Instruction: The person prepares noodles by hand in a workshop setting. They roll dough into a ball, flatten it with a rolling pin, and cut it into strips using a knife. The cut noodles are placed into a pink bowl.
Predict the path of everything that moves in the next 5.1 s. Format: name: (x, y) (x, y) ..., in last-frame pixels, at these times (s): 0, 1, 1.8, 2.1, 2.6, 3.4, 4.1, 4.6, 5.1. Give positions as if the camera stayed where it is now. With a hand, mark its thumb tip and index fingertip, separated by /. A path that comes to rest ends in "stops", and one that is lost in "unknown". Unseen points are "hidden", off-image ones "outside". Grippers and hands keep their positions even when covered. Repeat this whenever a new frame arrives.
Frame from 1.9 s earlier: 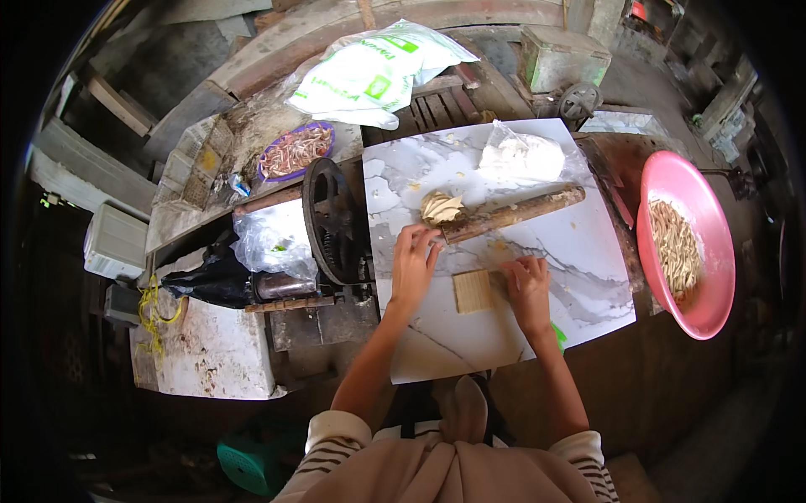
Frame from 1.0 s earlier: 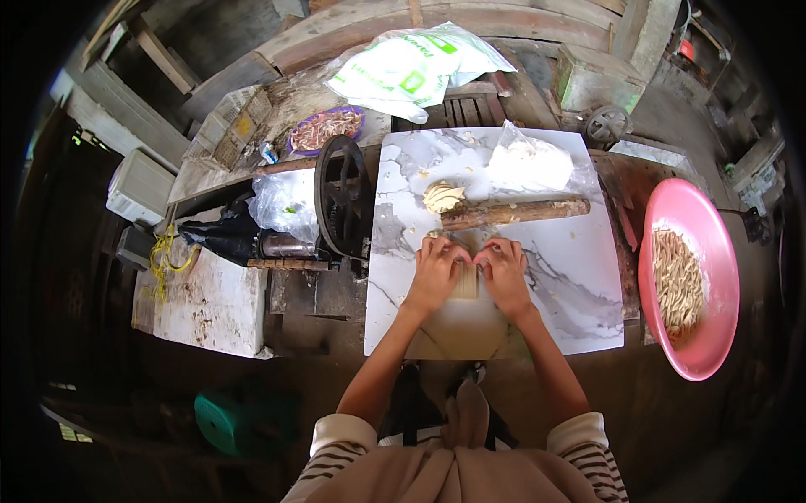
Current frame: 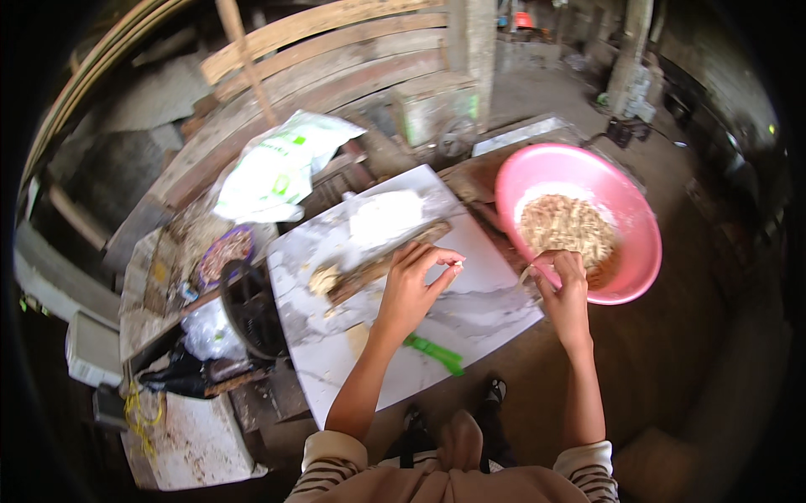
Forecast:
thin dough strip: hidden hidden hidden hidden (376, 331) (614, 259) hidden hidden hidden
left hand: (458, 269)/(457, 261) (535, 209)/(526, 213) (351, 333)/(351, 321) (361, 328)/(359, 318) (362, 329)/(358, 323) (579, 248)/(576, 243) (502, 245)/(494, 262) (345, 354)/(337, 341) (357, 331)/(354, 322)
right hand: (533, 273)/(538, 267) (618, 179)/(614, 177) (377, 309)/(371, 311) (383, 313)/(375, 313) (378, 322)/(376, 318) (617, 254)/(621, 247) (576, 234)/(570, 231) (382, 322)/(374, 324) (376, 321)/(369, 320)

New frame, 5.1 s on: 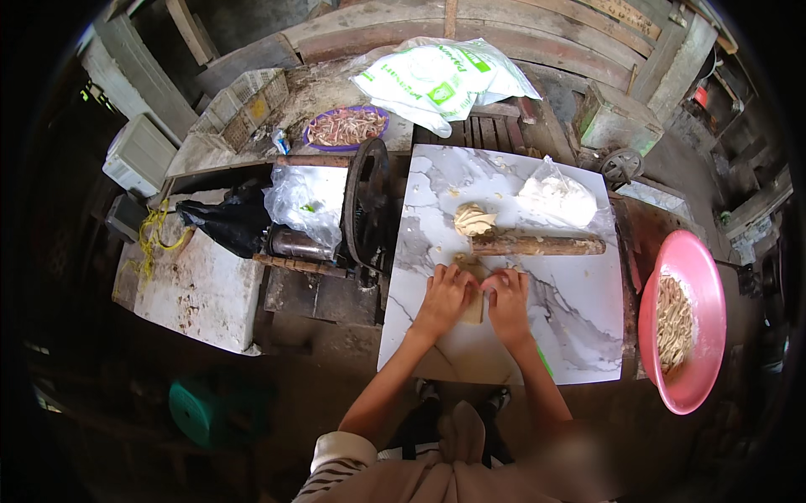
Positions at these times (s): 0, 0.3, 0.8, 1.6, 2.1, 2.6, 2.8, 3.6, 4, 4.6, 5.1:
thin dough strip: hidden hidden hidden hidden hidden hidden (462, 306) (468, 306) (590, 290) hidden hidden
thin dough strip: hidden hidden hidden hidden hidden hidden (464, 304) (473, 306) (622, 294) (688, 373) hidden
thin dough strip: hidden (480, 307) (544, 295) hidden hidden hidden hidden hidden hidden hidden hidden
left hand: (469, 291)/(471, 281) (471, 292)/(472, 282) (518, 293)/(521, 286) (672, 360)/(672, 357) (658, 321)/(660, 318) (462, 306)/(463, 293) (453, 294)/(455, 281) (468, 294)/(463, 286) (567, 275)/(581, 267) (681, 357)/(684, 356) (666, 335)/(670, 332)
right hand: (490, 292)/(486, 287) (484, 294)/(487, 286) (558, 302)/(564, 295) (682, 368)/(685, 365) (691, 336)/(694, 333) (483, 292)/(481, 287) (471, 292)/(472, 285) (481, 291)/(484, 282) (644, 295)/(650, 290) (690, 373)/(695, 367) (688, 355)/(693, 350)

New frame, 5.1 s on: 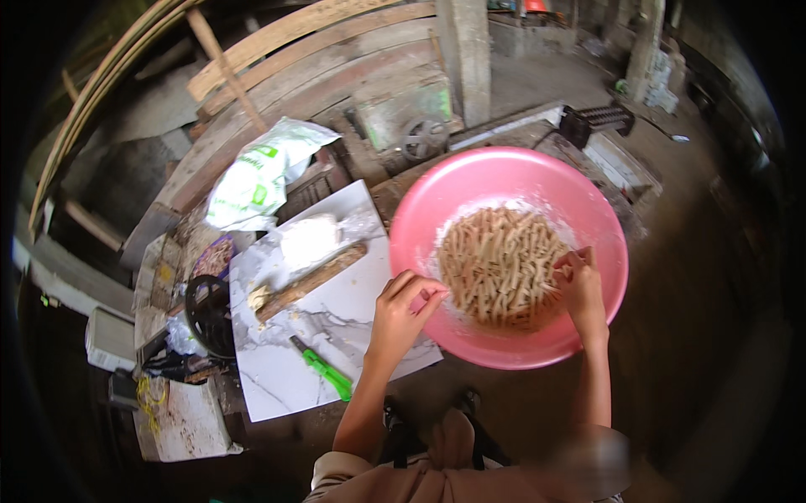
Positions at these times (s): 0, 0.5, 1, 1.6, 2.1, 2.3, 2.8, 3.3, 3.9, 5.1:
large dough ball: (259, 298) (259, 298) (279, 288) (257, 276) (243, 273) (241, 278) (246, 280) (248, 300) (246, 288) (263, 297)
left hand: (442, 294)/(439, 289) (266, 325)/(270, 329) (239, 320)/(247, 321) (234, 282)/(245, 275) (223, 264)/(246, 248) (225, 266)/(247, 252) (231, 264)/(248, 263) (233, 285)/(264, 275) (242, 276)/(263, 279) (247, 280)/(264, 292)
right hand: (559, 274)/(561, 265) (308, 299)/(308, 294) (278, 307)/(281, 283) (250, 262)/(257, 259) (244, 249)/(245, 259) (242, 254)/(245, 267) (234, 251)/(236, 243) (227, 295)/(238, 292) (246, 246)/(248, 271) (270, 294)/(273, 288)

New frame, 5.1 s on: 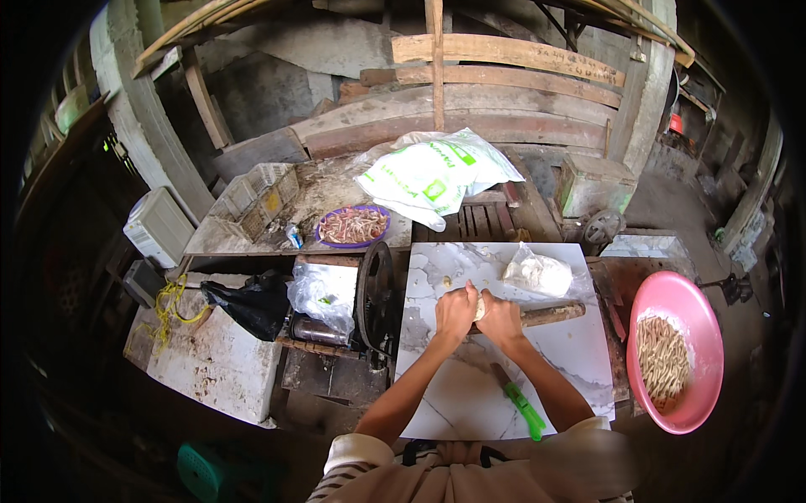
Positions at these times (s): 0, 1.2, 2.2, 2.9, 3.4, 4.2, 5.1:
large dough ball: (479, 308) (501, 308) (496, 354) (526, 391) (506, 396) (504, 395) (497, 398)
small dough chunk: hidden (468, 284) (472, 303) stops
left hand: (471, 282)/(470, 300) (482, 282)/(472, 282) (487, 312)/(503, 308) (508, 366)/(526, 382) (493, 384)/(483, 359) (483, 361)/(508, 336) (488, 370)/(504, 371)
right hand: (479, 306)/(485, 303) (496, 316)/(508, 300) (509, 323)/(497, 342) (554, 375)/(545, 355) (521, 362)/(503, 381) (525, 366)/(528, 345) (501, 385)/(496, 366)

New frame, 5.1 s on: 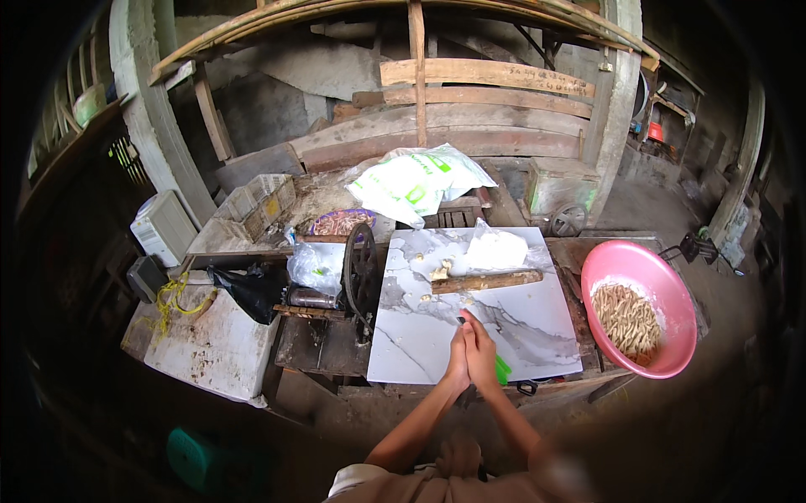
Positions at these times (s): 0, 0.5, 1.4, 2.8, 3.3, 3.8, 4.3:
large dough ball: (469, 347) (472, 338) (459, 337) (469, 331) (478, 307) (467, 302) (471, 307)
left hand: (461, 326)/(476, 329) (413, 314)/(420, 305) (454, 304)/(456, 319) (467, 286)/(473, 275) (444, 251)/(455, 241) (439, 264)/(458, 255) (458, 270)/(464, 257)
right hand: (467, 326)/(463, 313) (480, 309)/(466, 316) (489, 320)/(482, 317) (480, 297)/(460, 279) (490, 298)/(477, 276) (476, 294)/(465, 274) (470, 284)/(472, 256)

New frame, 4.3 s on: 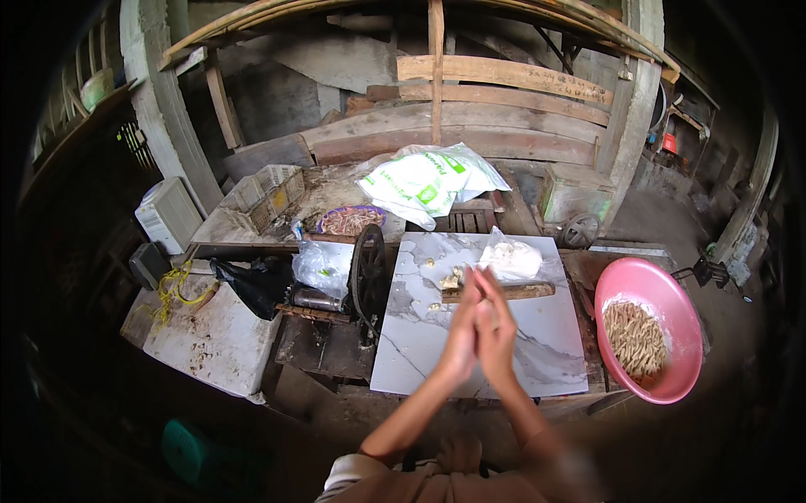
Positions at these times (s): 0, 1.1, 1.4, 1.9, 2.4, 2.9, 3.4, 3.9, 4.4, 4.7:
large dough ball: (477, 327) (453, 341) (476, 339) (440, 357) (434, 358) (435, 355) (448, 349) (452, 346) (443, 342) (441, 343)
left hand: (466, 287)/(471, 271) (436, 296)/(467, 271) (454, 315)/(477, 300) (433, 311)/(452, 291) (416, 307)/(437, 303) (411, 311)/(433, 302) (406, 311)/(432, 293) (433, 323)/(458, 314) (431, 332)/(436, 316) (451, 350)/(443, 324)
right hand: (478, 304)/(482, 274) (450, 344)/(449, 315) (481, 316)/(459, 302) (442, 349)/(433, 328) (427, 371)/(426, 347) (434, 361)/(432, 340) (454, 344)/(453, 321) (454, 330)/(446, 314) (446, 354)/(446, 330) (460, 357)/(459, 335)

